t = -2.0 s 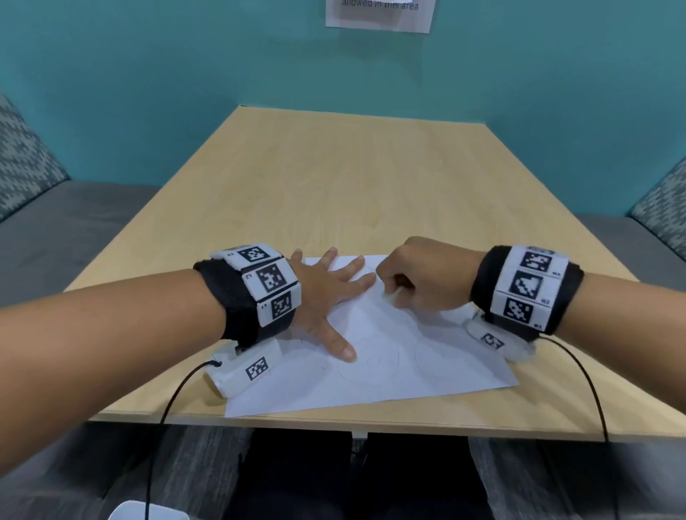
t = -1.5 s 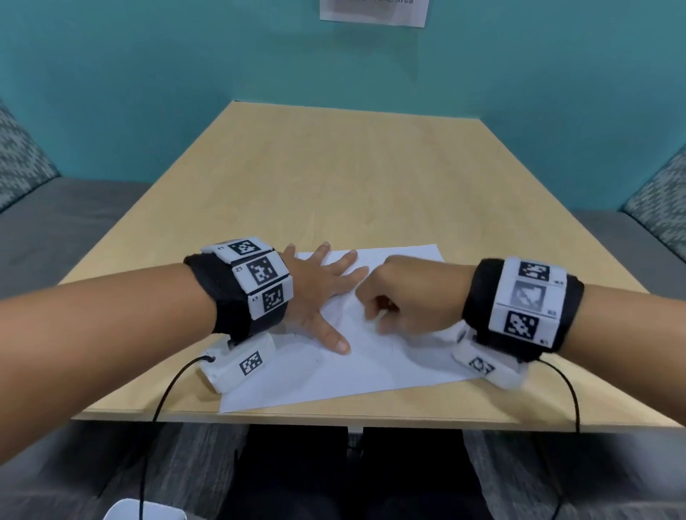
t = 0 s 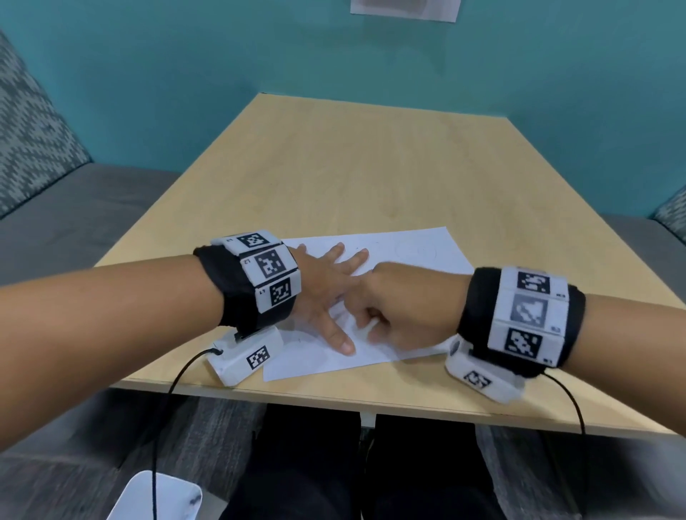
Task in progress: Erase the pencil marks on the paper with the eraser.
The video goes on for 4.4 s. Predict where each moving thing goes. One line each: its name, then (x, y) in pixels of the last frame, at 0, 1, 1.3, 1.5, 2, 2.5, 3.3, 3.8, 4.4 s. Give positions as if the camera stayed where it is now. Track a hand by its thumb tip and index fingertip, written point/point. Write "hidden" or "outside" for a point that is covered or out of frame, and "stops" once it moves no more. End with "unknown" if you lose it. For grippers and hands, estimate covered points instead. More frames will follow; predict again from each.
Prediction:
small white eraser: hidden (399, 295) (401, 295) (389, 337) (400, 304) (407, 297) (418, 288) (405, 321) hidden
left hand: (351, 352)/(375, 301) (348, 350)/(376, 265) (373, 353)/(403, 275) (374, 359)/(397, 312) (370, 360)/(405, 289) (369, 360)/(400, 300) (365, 360)/(402, 270) (388, 357)/(412, 306) (384, 357)/(417, 291)
right hand: (374, 328)/(372, 329) (404, 298)/(408, 294) (405, 296)/(406, 291) (392, 337)/(390, 333) (405, 306)/(401, 300) (399, 331)/(394, 328) (420, 288)/(418, 287) (408, 324)/(408, 318) (416, 313)/(411, 307)

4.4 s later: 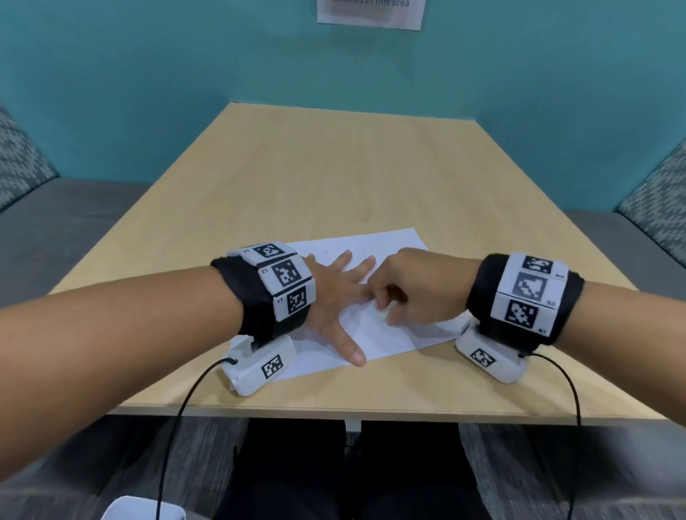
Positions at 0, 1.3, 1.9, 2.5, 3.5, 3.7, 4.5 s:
white sheet of paper with pencil marks: (345, 303) (344, 301) (346, 301) (319, 326) (311, 335) (311, 332) (312, 329)
small white eraser: hidden hidden (378, 322) (404, 262) (355, 283) (349, 287) (364, 270)
left hand: (359, 362)/(390, 294) (356, 363)/(383, 305) (353, 364)/(382, 305) (320, 395)/(363, 304) (352, 324)/(359, 261) (351, 321)/(359, 263) (354, 320)/(357, 255)
right hand: (388, 317)/(382, 311) (378, 333)/(368, 329) (380, 322)/(374, 316) (405, 263)/(403, 258) (359, 284)/(362, 280) (355, 288)/(358, 283) (368, 274)/(370, 269)

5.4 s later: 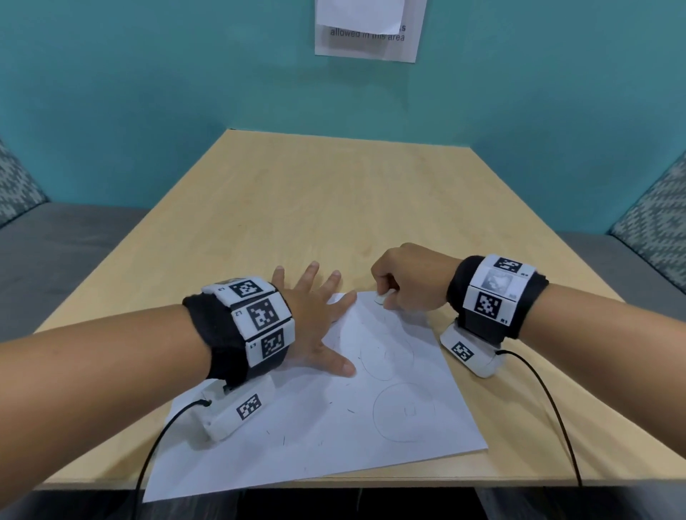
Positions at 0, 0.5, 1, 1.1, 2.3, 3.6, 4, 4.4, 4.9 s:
white sheet of paper with pencil marks: (311, 377) (314, 378) (311, 376) (311, 378) (309, 376) (307, 376) (308, 372) (312, 364) (318, 368)
small white eraser: (382, 298) (370, 324) (380, 301) (373, 315) (386, 315) (387, 328) (392, 315) (388, 315) hidden
left hand: (353, 371)/(353, 291) (371, 362)/(374, 296) (372, 361)/(374, 286) (372, 361)/(373, 289) (384, 354)/(386, 292) (382, 354)/(386, 288) (382, 351)/(385, 282) (383, 344)/(385, 277) (361, 374)/(372, 291)
right hand: (388, 299)/(389, 297) (374, 326)/(376, 322) (384, 304)/(387, 301) (378, 318)/(380, 315) (391, 316)/(393, 315) (392, 329)/(390, 325) (397, 317)/(397, 314) (393, 314)/(392, 311) (383, 338)/(377, 336)

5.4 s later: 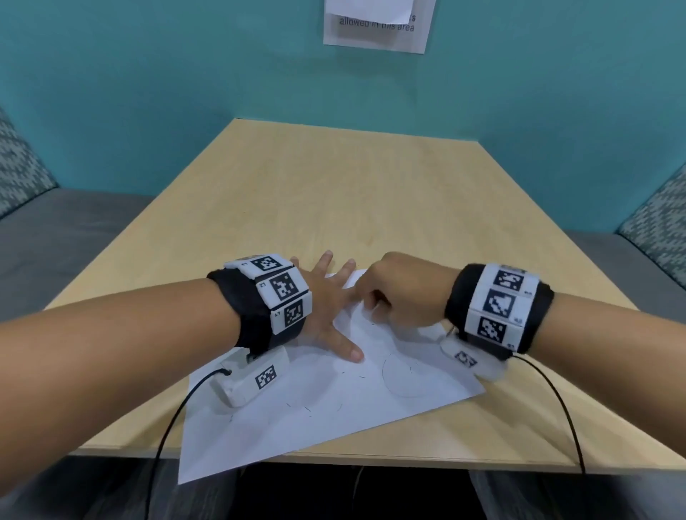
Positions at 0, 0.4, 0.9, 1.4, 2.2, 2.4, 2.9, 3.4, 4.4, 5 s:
white sheet of paper with pencil marks: (318, 350) (317, 350) (317, 345) (316, 347) (314, 348) (314, 346) (315, 344) (312, 345) (305, 347) (305, 347)
small white eraser: hidden hidden (383, 311) (373, 343) (401, 295) (385, 337) (392, 309) (385, 329) (401, 301) (392, 324)
left hand: (359, 360)/(370, 288) (360, 360)/(373, 295) (360, 357)/(369, 274) (359, 358)/(369, 279) (376, 351)/(389, 281) (377, 364)/(392, 304) (377, 360)/(393, 291) (373, 362)/(393, 289) (365, 365)/(388, 285) (376, 364)/(394, 302)
right hand: (378, 308)/(376, 312) (372, 334)/(372, 332) (390, 310)/(390, 310) (381, 344)/(380, 341) (403, 299)/(403, 291) (391, 339)/(390, 335) (396, 313)/(393, 307) (391, 329)/(384, 324) (405, 303)/(406, 298) (397, 326)/(393, 321)

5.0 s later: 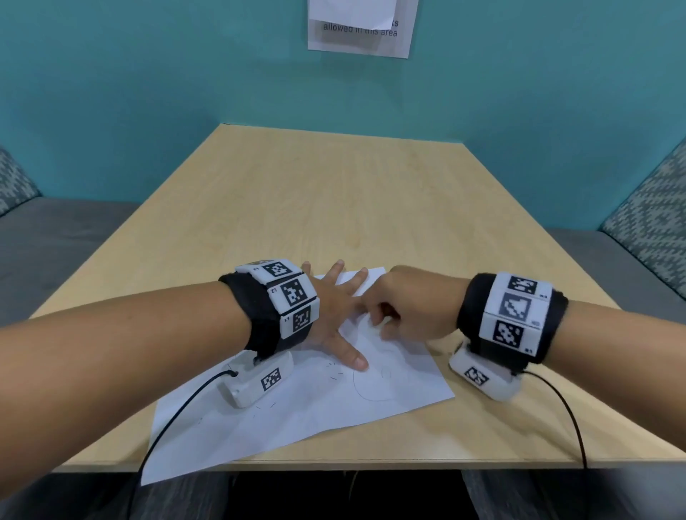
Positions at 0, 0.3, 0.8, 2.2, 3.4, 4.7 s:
white sheet of paper with pencil marks: (293, 354) (291, 350) (291, 348) (294, 338) stops
small white eraser: (378, 328) (379, 325) (388, 310) (374, 318) hidden (388, 321)
left hand: (364, 368)/(381, 305) (365, 368)/(383, 305) (365, 365)/(384, 288) (359, 367)/(379, 287) (347, 388)/(374, 308) (365, 386)/(393, 304)
right hand: (383, 330)/(380, 325) (383, 329)/(380, 322) (391, 316)/(387, 309) (376, 320)/(374, 312) (376, 331)/(372, 333) (393, 321)/(395, 317)

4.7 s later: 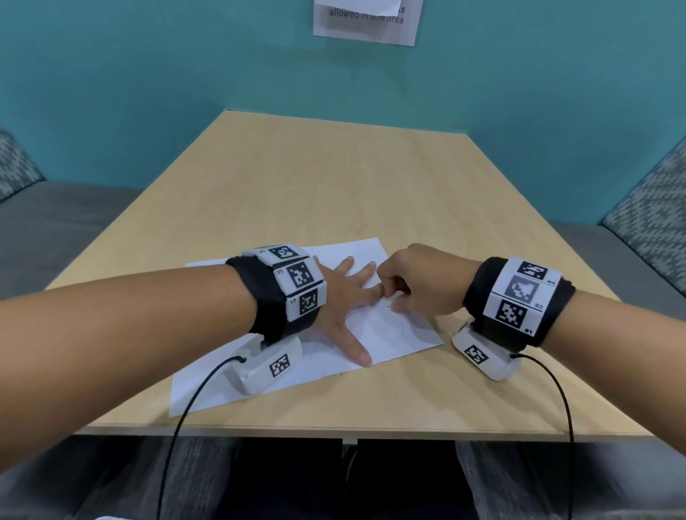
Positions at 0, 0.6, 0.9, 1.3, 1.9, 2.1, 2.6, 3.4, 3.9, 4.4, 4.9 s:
small white eraser: (389, 301) (387, 306) (384, 305) (381, 304) (383, 325) (387, 318) (397, 303) (395, 304) (387, 341) (403, 315) (401, 315)
right hand: (394, 302)/(396, 298) (392, 308)/(389, 304) (393, 300)/(393, 295) (386, 305)/(389, 302) (389, 328)/(386, 325) (386, 335)/(383, 330) (402, 303)/(402, 300) (401, 308)/(398, 303) (395, 340)/(394, 337) (409, 317)/(409, 312) (406, 319)/(405, 313)

